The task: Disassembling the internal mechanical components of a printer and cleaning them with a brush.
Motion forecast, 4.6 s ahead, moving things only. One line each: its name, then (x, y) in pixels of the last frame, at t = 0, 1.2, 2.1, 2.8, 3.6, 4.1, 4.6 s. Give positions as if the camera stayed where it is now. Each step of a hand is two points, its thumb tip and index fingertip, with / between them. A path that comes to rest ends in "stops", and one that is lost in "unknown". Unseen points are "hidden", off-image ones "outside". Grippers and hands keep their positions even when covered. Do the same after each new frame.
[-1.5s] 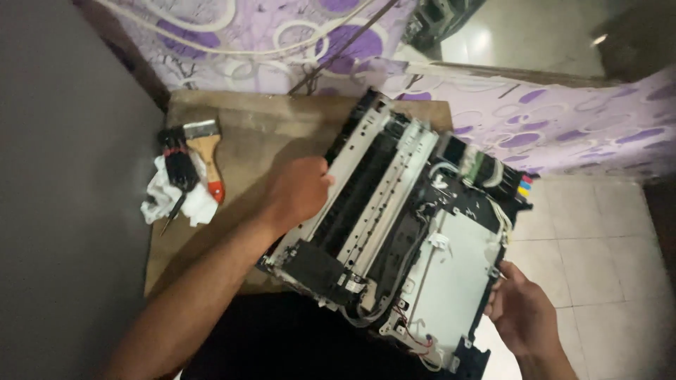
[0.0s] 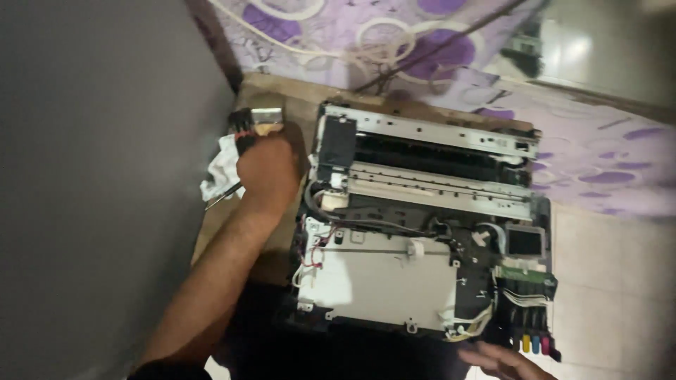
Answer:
wooden paintbrush with red tip: (268, 129) (281, 127) (291, 152) (365, 306) (419, 134) (420, 114) (541, 116)
left hand: (289, 156)/(282, 153) (279, 157)/(278, 139) (296, 162)/(285, 158) (404, 348)/(401, 271) (303, 235)/(303, 205) (272, 212)/(283, 196) (268, 217)/(276, 209)
right hand: outside/(480, 349) outside/(562, 342) outside/(566, 337) (402, 377)/(440, 359) (442, 115)/(446, 121) (405, 110)/(411, 114) (515, 116)/(519, 128)

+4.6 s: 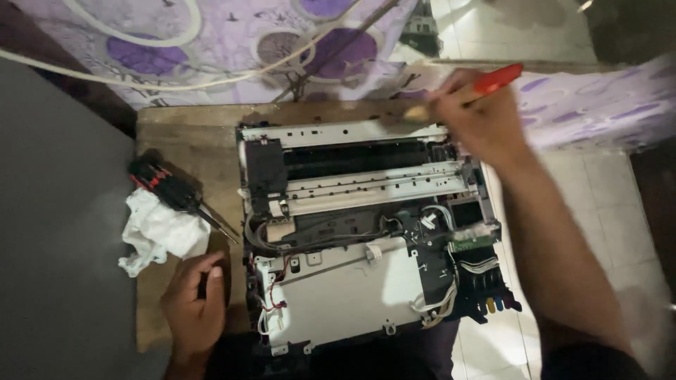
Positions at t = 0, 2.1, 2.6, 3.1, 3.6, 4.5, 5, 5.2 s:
wooden paintbrush with red tip: (449, 99) (439, 195) (451, 185) (436, 189) (379, 177) (472, 143) (482, 108) (415, 106)
right hand: (427, 102)/(433, 112) (433, 191)/(429, 194) (442, 181)/(438, 187) (430, 192)/(430, 199) (365, 179)/(368, 184) (454, 138)/(460, 146) (469, 104)/(473, 112) (406, 103)/(414, 115)

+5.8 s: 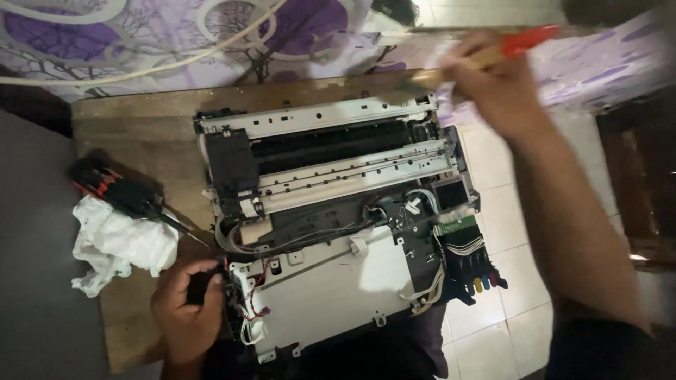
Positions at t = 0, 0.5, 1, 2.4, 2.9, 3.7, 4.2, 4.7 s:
opened printer chassis: (336, 222) (336, 222) (336, 222) (336, 222) (349, 223) (350, 223) (329, 222) (331, 223)
wooden paintbrush with red tip: (465, 65) (455, 61) (479, 87) (159, 233) stops
left hand: (214, 276)/(213, 266) (212, 275)/(212, 264) (209, 271)/(210, 264) (193, 304)/(162, 249) (207, 334)/(201, 249) (209, 348)/(202, 253) (134, 311)/(202, 249) (197, 316)/(204, 252)
right hand: (445, 62)/(450, 71) (434, 57)/(440, 67) (466, 80)/(472, 100) (554, 234)/(488, 181) (566, 238)/(477, 174) (553, 227)/(475, 173) (432, 214)/(427, 197) (414, 211)/(412, 203)

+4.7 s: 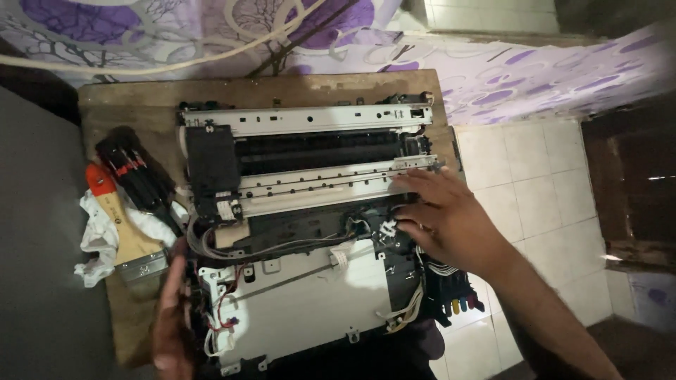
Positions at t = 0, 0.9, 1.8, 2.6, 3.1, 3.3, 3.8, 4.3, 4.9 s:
small white plastic part: (388, 227) (388, 227) (383, 233) (382, 231) (389, 232) (399, 226) (455, 175) (430, 112) (419, 112)
left hand: (162, 321)/(177, 250) (163, 361)/(173, 255) (164, 358)/(173, 261) (166, 355)/(174, 262) (168, 355)/(176, 259) (169, 354)/(175, 259) (155, 358)/(163, 270) (166, 366)/(168, 275) (165, 363)/(170, 276)
right hand: (400, 228)/(398, 220) (395, 232)/(398, 224) (397, 243)/(388, 230) (387, 233)/(385, 222) (391, 235)/(387, 224) (403, 231)/(400, 220) (456, 177)/(457, 169) (430, 119)/(431, 110) (424, 118)/(425, 109)

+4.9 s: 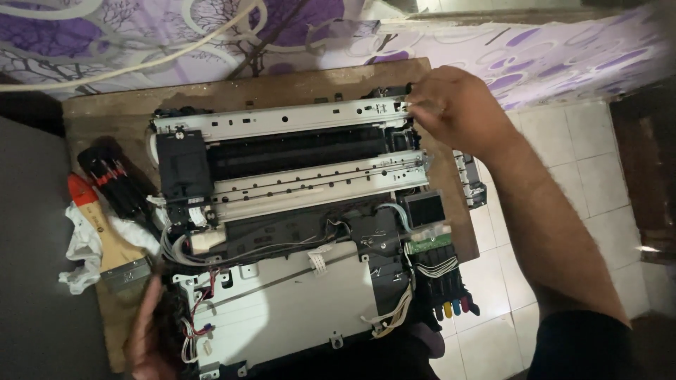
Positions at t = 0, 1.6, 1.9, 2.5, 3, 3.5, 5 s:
right hand: (410, 111)/(410, 102) (403, 107)/(397, 97) (407, 107)/(399, 97) (403, 105)/(395, 96) (401, 106)/(399, 101) (408, 109)/(405, 101) (407, 107)/(397, 96)

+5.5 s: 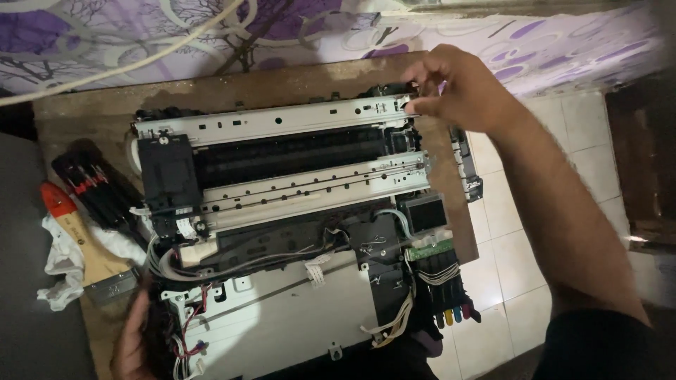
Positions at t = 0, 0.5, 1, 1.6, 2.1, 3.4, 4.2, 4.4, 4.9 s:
opened printer chassis: (294, 243) (291, 245) (296, 242) (303, 256) (314, 259) stops
small white plastic part: (405, 103) (403, 106) (409, 107) (412, 116) stops
thin grey encoder strip: (299, 283) (299, 283) (299, 283) (299, 283) (305, 280) outside (389, 353) (366, 343) (330, 272)
left hand: (154, 341)/(146, 295) (154, 331)/(148, 291) outside/(143, 294) outside/(144, 292) (179, 352)/(140, 309) outside outside (345, 373)/(324, 375) (210, 320)/(190, 289)
right hand: (407, 109)/(408, 90) (412, 109)/(405, 86) (417, 105)/(414, 88) (479, 207)/(483, 192) (390, 293)/(384, 275) outside/(539, 372) outside/(412, 357) (403, 379)/(390, 359) (451, 318)/(443, 306)

